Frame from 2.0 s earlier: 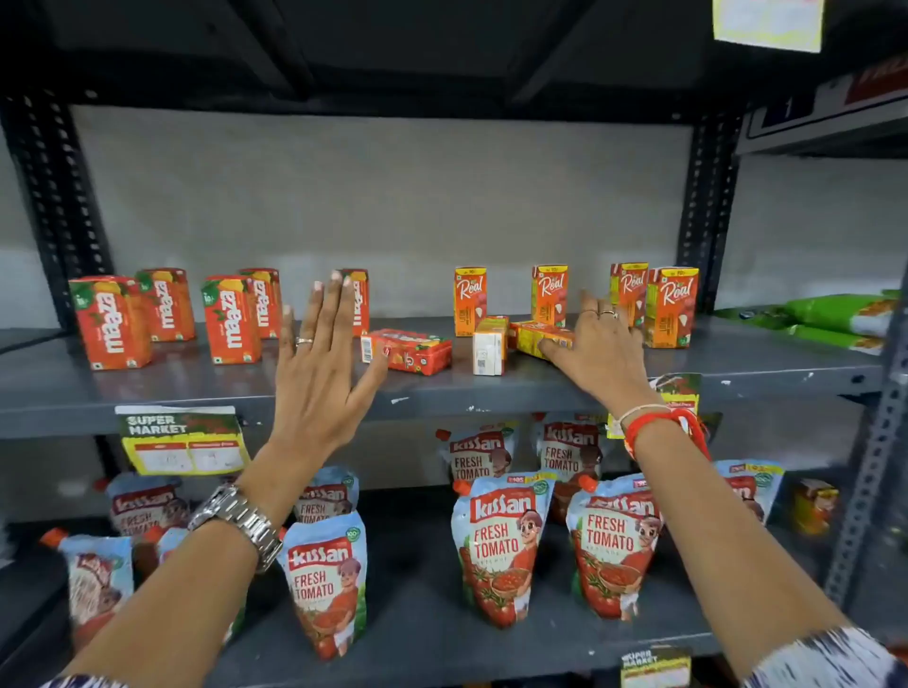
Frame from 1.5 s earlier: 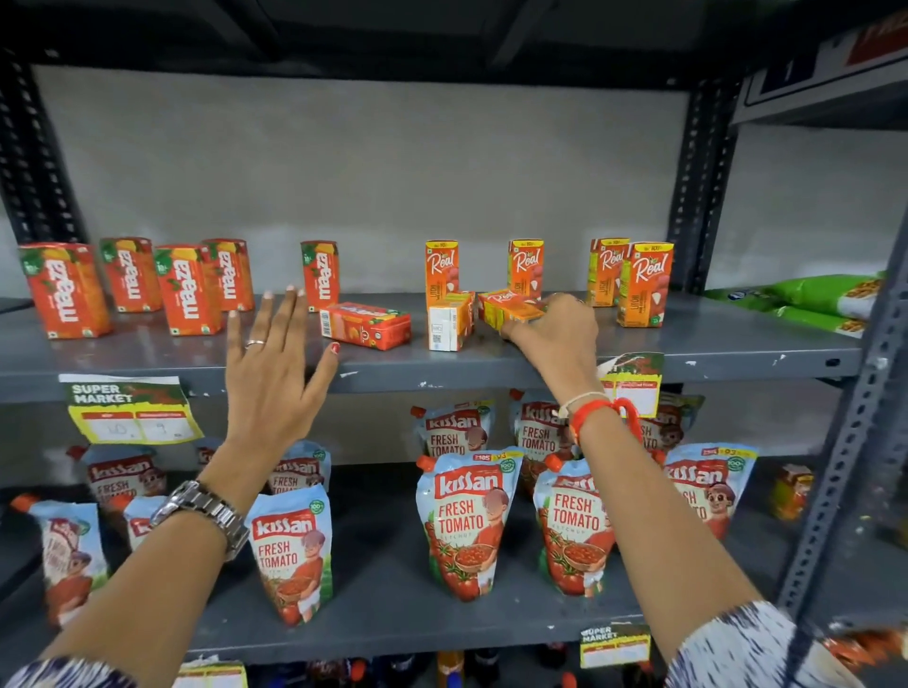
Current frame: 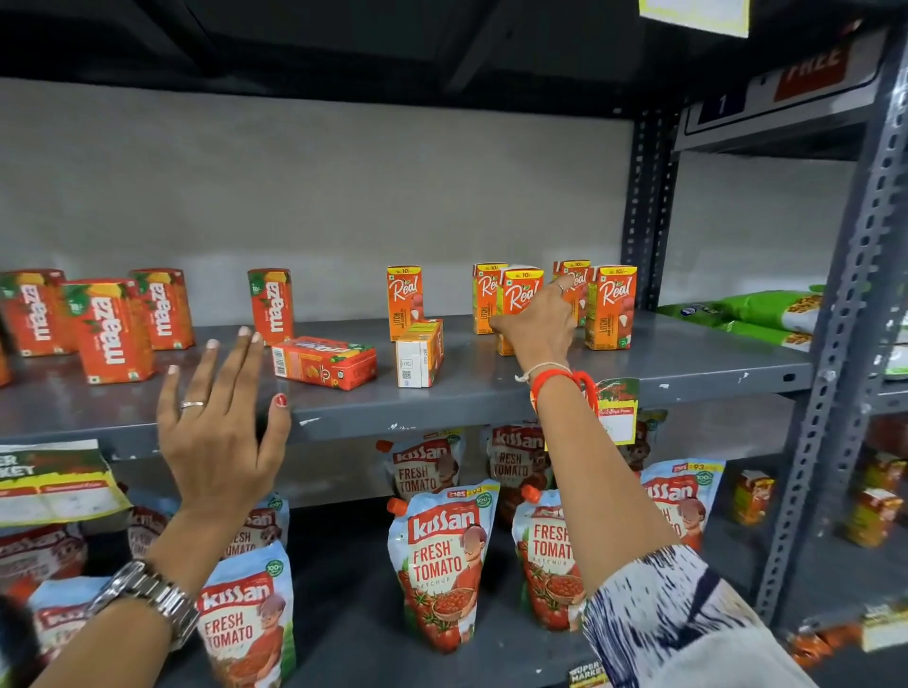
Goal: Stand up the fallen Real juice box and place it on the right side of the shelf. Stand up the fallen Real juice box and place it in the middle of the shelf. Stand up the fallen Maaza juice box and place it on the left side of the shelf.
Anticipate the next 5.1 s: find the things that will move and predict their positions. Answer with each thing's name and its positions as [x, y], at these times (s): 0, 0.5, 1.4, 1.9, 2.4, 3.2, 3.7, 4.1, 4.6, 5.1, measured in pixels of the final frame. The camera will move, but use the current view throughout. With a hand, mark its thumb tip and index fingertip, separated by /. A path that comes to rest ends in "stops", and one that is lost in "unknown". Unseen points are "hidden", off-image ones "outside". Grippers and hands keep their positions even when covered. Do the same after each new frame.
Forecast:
orange Real juice box: [418, 353] [418, 353] [418, 347] [400, 314] [387, 303] [411, 281] [406, 294] [414, 314] stops
left hand: [276, 385]/[246, 333] [279, 383]/[248, 334] [278, 389]/[253, 339] [367, 299]/[359, 309] [378, 305]/[373, 307] [289, 357]/[281, 311] [275, 394]/[263, 372] [274, 394]/[262, 368] [211, 391]/[182, 355] [139, 416]/[109, 381]
right hand: [490, 316]/[538, 295] [482, 296]/[549, 274] [408, 356]/[431, 332] [405, 353]/[408, 315] [393, 339]/[415, 289] [416, 326]/[425, 284] [412, 331]/[419, 297] [421, 343]/[422, 316] [401, 312]/[405, 293] [278, 340]/[335, 347]

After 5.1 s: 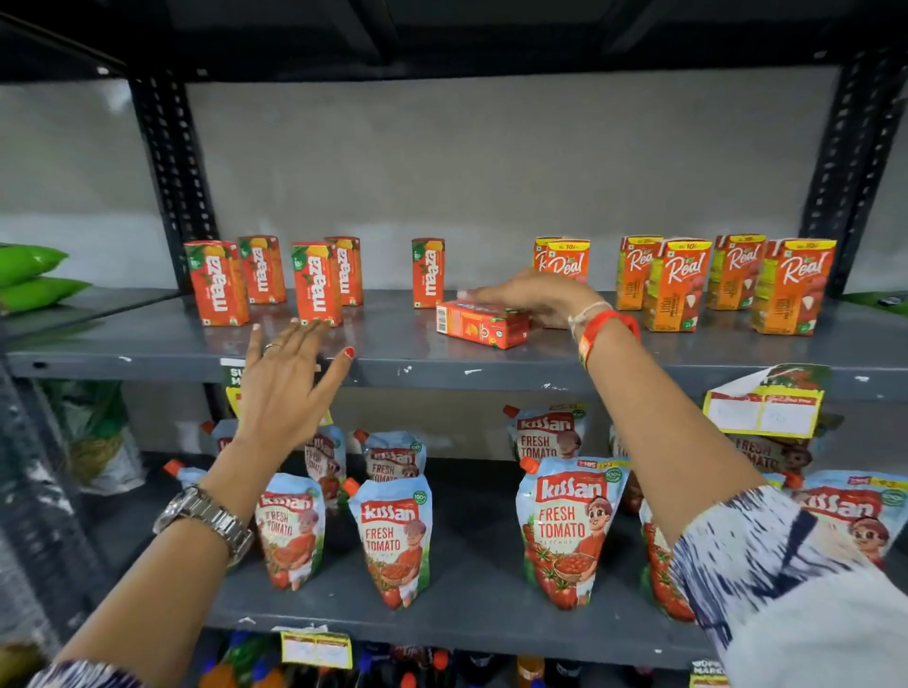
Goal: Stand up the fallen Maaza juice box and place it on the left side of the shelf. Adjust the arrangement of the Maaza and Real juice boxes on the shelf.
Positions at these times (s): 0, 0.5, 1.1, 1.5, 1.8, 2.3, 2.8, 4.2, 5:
red Maaza juice box: [482, 323] [459, 296] [453, 259] [455, 273] [422, 272] [418, 282] stops
left hand: [346, 350]/[320, 323] [344, 349]/[331, 330] [345, 349]/[330, 324] [342, 346]/[328, 323] [343, 349]/[331, 324] [342, 350]/[331, 325] [342, 351]/[332, 327] [228, 343]/[223, 314] [228, 318]/[217, 284]
right hand: [449, 298]/[488, 310] [460, 305]/[494, 309] [439, 284]/[491, 267] [430, 275]/[487, 260] [402, 281]/[458, 254] [393, 297]/[451, 263] [392, 296]/[443, 263] [388, 300]/[436, 274] [294, 297]/[360, 274]

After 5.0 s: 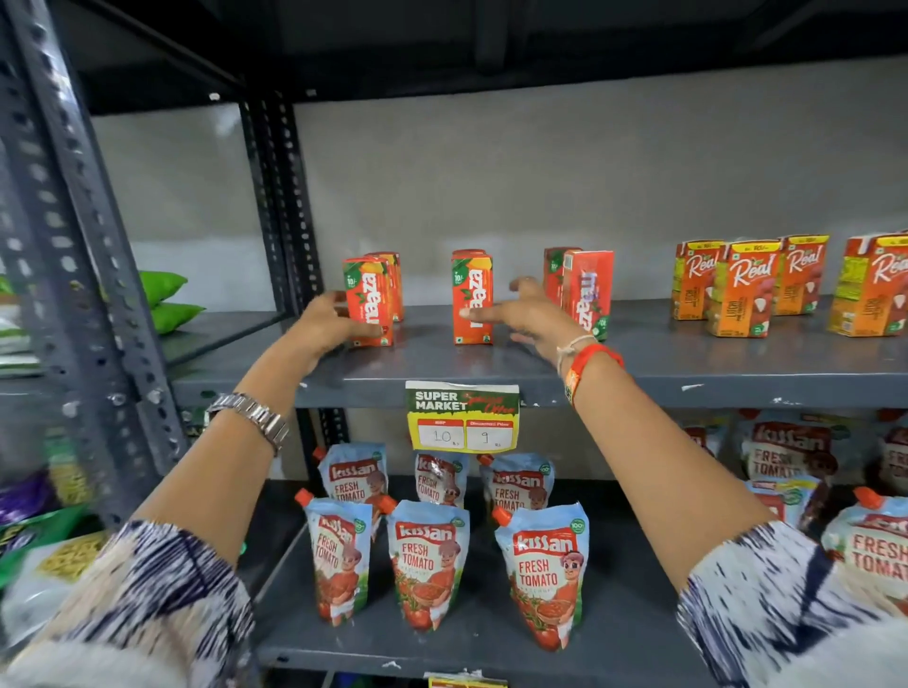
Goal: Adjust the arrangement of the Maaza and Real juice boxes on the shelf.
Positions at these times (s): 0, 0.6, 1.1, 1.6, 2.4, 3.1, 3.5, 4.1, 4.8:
left hand: [382, 339]/[357, 304] [373, 335]/[364, 305] [371, 336]/[360, 306] [466, 252]/[438, 223] [587, 326]/[569, 303] [586, 325]/[572, 301] [585, 288]/[541, 252] outside/[853, 250] [891, 308]/[850, 295]
right hand: [460, 313]/[507, 287] [476, 321]/[484, 301] [477, 323]/[487, 302] [722, 272]/[715, 253] [747, 314]/[751, 291] [754, 316]/[758, 291] [851, 285]/[859, 247] outside outside

